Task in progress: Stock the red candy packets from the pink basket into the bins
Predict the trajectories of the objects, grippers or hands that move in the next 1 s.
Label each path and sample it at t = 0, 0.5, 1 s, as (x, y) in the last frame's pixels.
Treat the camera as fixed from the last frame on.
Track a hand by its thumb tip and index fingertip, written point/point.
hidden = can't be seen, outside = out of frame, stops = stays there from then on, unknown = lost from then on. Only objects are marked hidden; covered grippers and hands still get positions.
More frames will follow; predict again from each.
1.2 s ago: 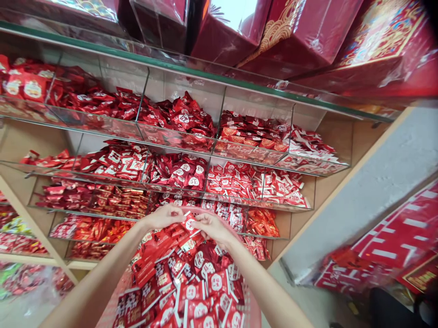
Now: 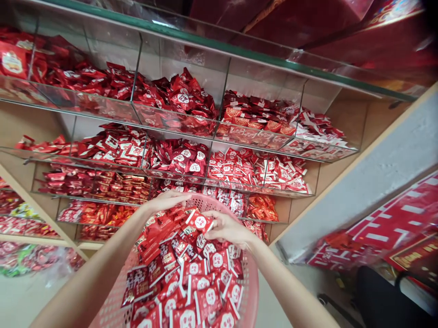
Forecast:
red and white candy packet: (199, 221) (215, 266) (212, 270)
right hand: (205, 239)/(200, 219) (229, 282)/(211, 261) (228, 273)/(213, 264)

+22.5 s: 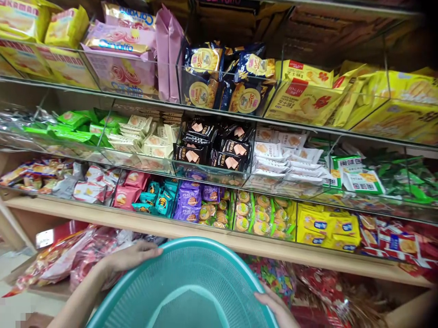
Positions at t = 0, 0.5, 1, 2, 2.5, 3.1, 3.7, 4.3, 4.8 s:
teal plastic basket: (186, 293) (186, 290) (187, 285) (182, 292) (176, 308) (178, 313) stops
purple snack packet: (211, 193) (211, 193) (211, 193) (214, 196) (196, 250) (176, 263) (175, 264) (175, 265) (175, 268)
left hand: (162, 255)/(166, 259) (163, 260)/(174, 255) (160, 260)/(171, 254) (155, 261)/(163, 255) (159, 252)/(166, 243) (161, 270)/(164, 269) (162, 271)/(162, 269) (161, 270)/(159, 272) (161, 269)/(159, 270)
right hand: (259, 291)/(250, 280) (250, 254)/(250, 245) (222, 196)/(219, 200) (225, 198)/(222, 203) (211, 250)/(209, 259) (191, 260)/(188, 270) (191, 260)/(188, 271) (192, 262)/(189, 273) (193, 263)/(192, 275)

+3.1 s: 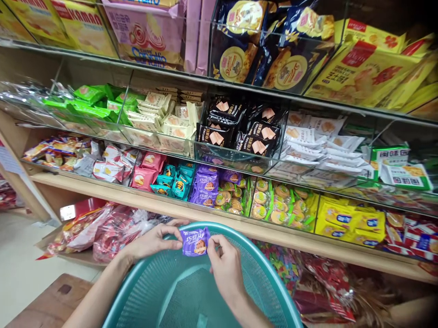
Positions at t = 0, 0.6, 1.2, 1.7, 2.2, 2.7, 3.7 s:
purple snack packet: (195, 241) (194, 242) (195, 244) (194, 246) (193, 248) (202, 252) (204, 278)
right hand: (211, 240)/(207, 249) (210, 240)/(207, 249) (211, 242)/(208, 252) (212, 243)/(210, 254) (207, 247)/(206, 255) (213, 251)/(214, 260) (202, 275)/(208, 276)

